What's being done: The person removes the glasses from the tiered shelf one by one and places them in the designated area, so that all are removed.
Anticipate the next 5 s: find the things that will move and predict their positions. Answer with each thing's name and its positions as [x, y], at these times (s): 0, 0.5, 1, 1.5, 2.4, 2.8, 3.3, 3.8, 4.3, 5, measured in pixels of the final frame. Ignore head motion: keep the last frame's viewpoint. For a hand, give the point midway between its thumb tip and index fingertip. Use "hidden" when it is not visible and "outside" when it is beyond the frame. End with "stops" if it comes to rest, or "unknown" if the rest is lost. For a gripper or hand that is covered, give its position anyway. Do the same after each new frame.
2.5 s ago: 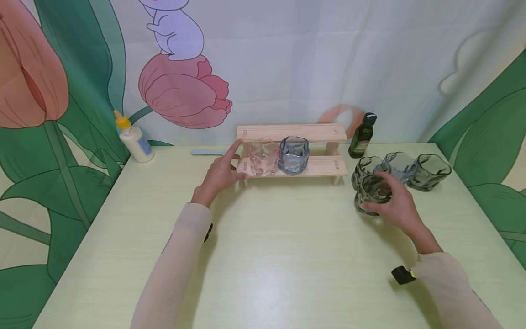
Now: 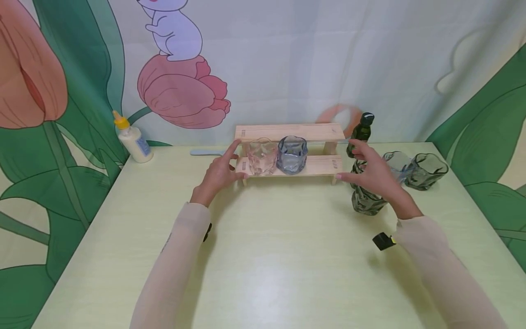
blue glass: [291, 155] [291, 155] [291, 155] [292, 156] [292, 156] [296, 157] [306, 158] [327, 157] [355, 160] [400, 167]
right hand: [336, 158] [310, 155] [297, 153] [288, 151] [286, 152] [289, 153] [299, 154] [318, 153] [344, 154] [384, 159]

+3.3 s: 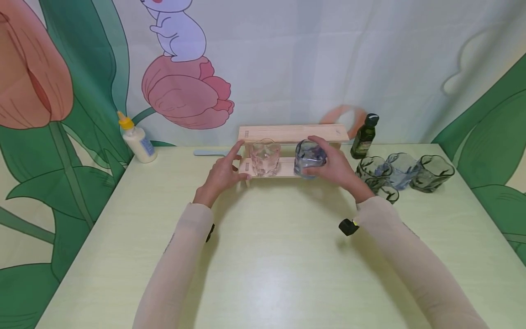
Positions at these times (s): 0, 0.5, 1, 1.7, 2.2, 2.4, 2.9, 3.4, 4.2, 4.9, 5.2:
blue glass: [310, 159] [331, 158] [360, 161] [405, 169] [420, 176] [422, 179] [421, 187] [413, 194] stops
right hand: [303, 155] [322, 154] [348, 155] [389, 160] [404, 166] [407, 169] [405, 177] [399, 183] [396, 185] [397, 183] [402, 175]

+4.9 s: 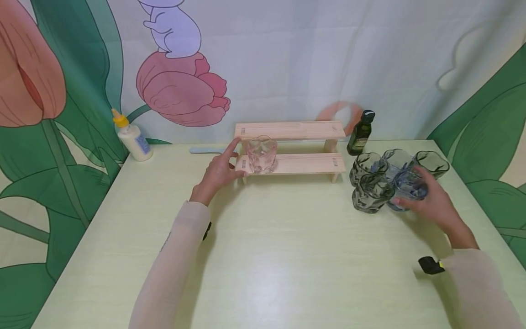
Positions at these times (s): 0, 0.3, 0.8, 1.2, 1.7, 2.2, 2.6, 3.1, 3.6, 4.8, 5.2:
clear pinkish glass: [262, 154] [262, 154] [262, 154] [262, 154] [262, 154] [262, 154] [262, 154] [261, 155] [261, 155] [273, 161] [287, 159]
right hand: [393, 179] [397, 171] [388, 154] [355, 147] [312, 148] [286, 152] [274, 150] [263, 150] [259, 150] [271, 155] [285, 153]

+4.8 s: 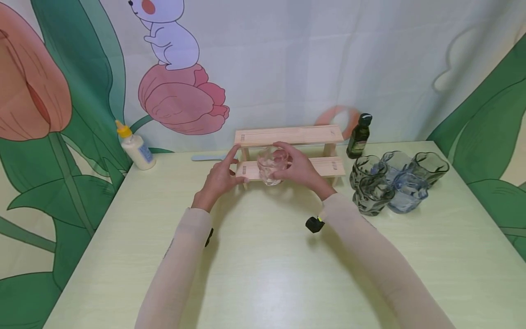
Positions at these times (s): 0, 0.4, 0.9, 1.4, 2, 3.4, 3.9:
clear pinkish glass: [273, 165] [286, 164] [312, 158] [350, 155] [400, 159] [454, 186] [444, 193]
right hand: [271, 160] [284, 158] [308, 153] [342, 150] [390, 152] [441, 176] [430, 184]

